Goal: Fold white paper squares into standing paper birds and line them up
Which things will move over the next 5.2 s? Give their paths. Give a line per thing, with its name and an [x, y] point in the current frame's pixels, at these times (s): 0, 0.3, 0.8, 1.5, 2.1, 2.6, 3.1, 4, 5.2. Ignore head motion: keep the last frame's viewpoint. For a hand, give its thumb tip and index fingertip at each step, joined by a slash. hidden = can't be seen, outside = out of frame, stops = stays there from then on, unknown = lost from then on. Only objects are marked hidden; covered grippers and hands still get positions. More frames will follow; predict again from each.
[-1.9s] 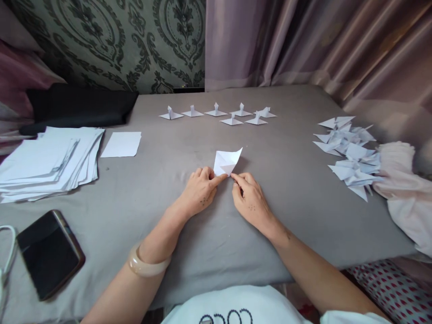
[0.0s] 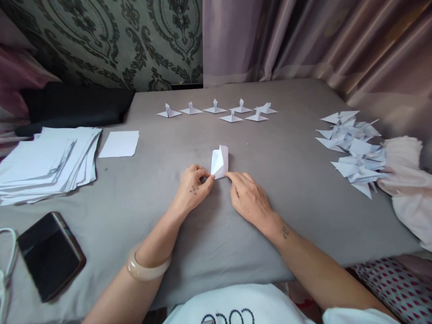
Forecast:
left hand: [213, 177]/[212, 181] [212, 177]/[211, 181] [212, 179]/[211, 182] [209, 180]/[209, 183] [201, 169]/[201, 173] [204, 173]/[214, 170] [210, 178]/[220, 174] [223, 183]/[229, 181] [225, 178]/[222, 181]
right hand: [236, 186]/[223, 175] [235, 187]/[223, 179] [231, 189]/[222, 178] [225, 193]/[218, 182] [214, 196]/[211, 183] [231, 186]/[223, 181] [233, 172]/[236, 163] [243, 184]/[229, 179] [236, 178]/[234, 183]

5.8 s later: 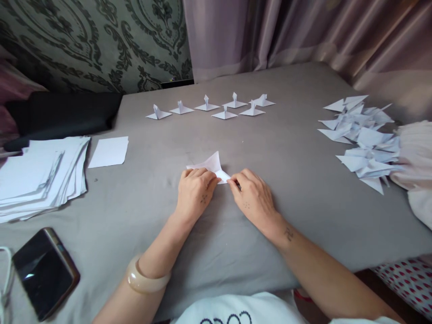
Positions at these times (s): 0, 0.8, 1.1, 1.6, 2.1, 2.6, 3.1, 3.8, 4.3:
partly folded white paper: [212, 167] [214, 168] [215, 169] [211, 169] [208, 170] [208, 169] [220, 167] [223, 166] [219, 165]
left hand: [219, 177]/[215, 181] [218, 177]/[214, 181] [218, 178]/[214, 181] [214, 179]/[210, 172] [203, 177]/[205, 181] [205, 174]/[205, 179] [207, 178]/[210, 176] [212, 189]/[215, 191] [211, 183]/[214, 187]
right hand: [231, 181]/[232, 185] [235, 180]/[237, 180] [241, 177]/[240, 176] [231, 190]/[218, 188] [231, 192]/[216, 182] [230, 192]/[215, 182] [231, 183]/[227, 172] [231, 186]/[226, 185] [223, 180]/[225, 183]

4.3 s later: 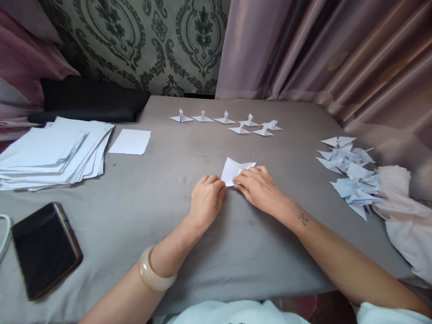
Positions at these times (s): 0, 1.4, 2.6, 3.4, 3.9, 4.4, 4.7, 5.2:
left hand: [225, 186]/[225, 191] [220, 185]/[218, 185] [222, 189]/[235, 186] [223, 193]/[235, 187] [221, 195]/[234, 188] [222, 198]/[233, 186] [225, 197]/[234, 185] [234, 202]/[233, 191]
right hand: [236, 185]/[236, 189] [235, 180]/[235, 183] [234, 182]/[232, 179] [250, 185]/[243, 181] [244, 189]/[236, 183] [245, 192]/[235, 185] [245, 193]/[234, 184] [243, 194]/[235, 189]

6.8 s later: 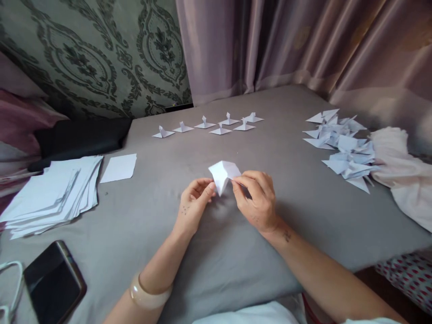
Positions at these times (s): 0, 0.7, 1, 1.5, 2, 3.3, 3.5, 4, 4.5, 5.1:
partly folded white paper: [223, 176] [208, 176] [214, 175] [211, 178] [217, 192] [223, 212] [223, 208] [223, 206] stops
left hand: [216, 185]/[212, 184] [210, 193]/[211, 189] [207, 192]/[211, 189] [205, 192]/[210, 189] [211, 198]/[216, 195] [222, 203]/[221, 205] [220, 202]/[222, 204] [221, 199]/[217, 192] [216, 191]/[215, 192] [210, 186]/[212, 191]
right hand: [238, 183]/[234, 181] [224, 196]/[218, 196] [222, 196]/[218, 196] [217, 203]/[214, 195] [226, 192]/[219, 191] [226, 200]/[225, 203] [226, 199]/[225, 200] [230, 192]/[230, 193] [221, 194]/[223, 191] [220, 191]/[219, 191]

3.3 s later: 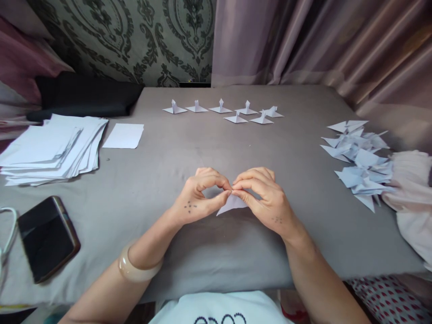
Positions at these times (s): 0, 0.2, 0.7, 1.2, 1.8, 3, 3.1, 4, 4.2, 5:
partly folded white paper: [232, 202] [232, 198] [232, 195] [228, 197] [227, 195] [219, 170] [217, 169] [217, 163] stops
left hand: [231, 192]/[231, 194] [230, 191]/[232, 193] [231, 188]/[228, 181] [228, 179]/[225, 180] [222, 173]/[221, 179] [210, 165]/[212, 162] [209, 161]/[208, 156] [227, 186]/[230, 188] [221, 184]/[226, 184] [224, 182]/[221, 182]
right hand: [236, 190]/[235, 193] [237, 189]/[236, 190] [242, 183]/[241, 184] [232, 183]/[232, 181] [232, 180]/[228, 180] [234, 183]/[224, 179] [227, 187]/[221, 184] [237, 185]/[230, 163] [241, 182]/[233, 166] [236, 180]/[232, 182]

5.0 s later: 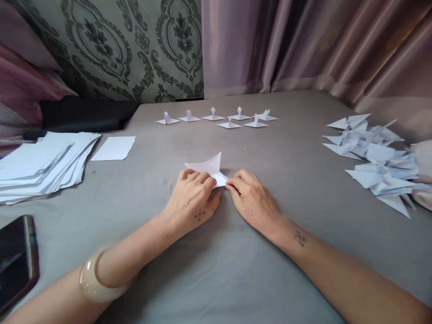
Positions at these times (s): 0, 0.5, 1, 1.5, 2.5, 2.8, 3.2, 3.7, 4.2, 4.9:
partly folded white paper: [211, 170] [212, 168] [213, 168] [214, 168] [214, 168] [213, 168] [213, 169] [223, 170] [230, 169] [228, 169]
left hand: [216, 189]/[214, 190] [215, 181]/[214, 186] [215, 178]/[213, 184] [214, 177]/[212, 183] [212, 178]/[210, 185] [211, 179]/[210, 184] [208, 179]/[211, 185] [219, 180]/[223, 184] [215, 186]/[217, 188] [213, 189]/[215, 193]
right hand: [230, 186]/[227, 189] [233, 184]/[231, 188] [233, 182]/[232, 187] [235, 182]/[238, 186] [220, 199]/[219, 190] [215, 199]/[213, 184] [226, 200]/[230, 189] [233, 187]/[231, 178] [237, 188]/[232, 190] [231, 183]/[233, 191]

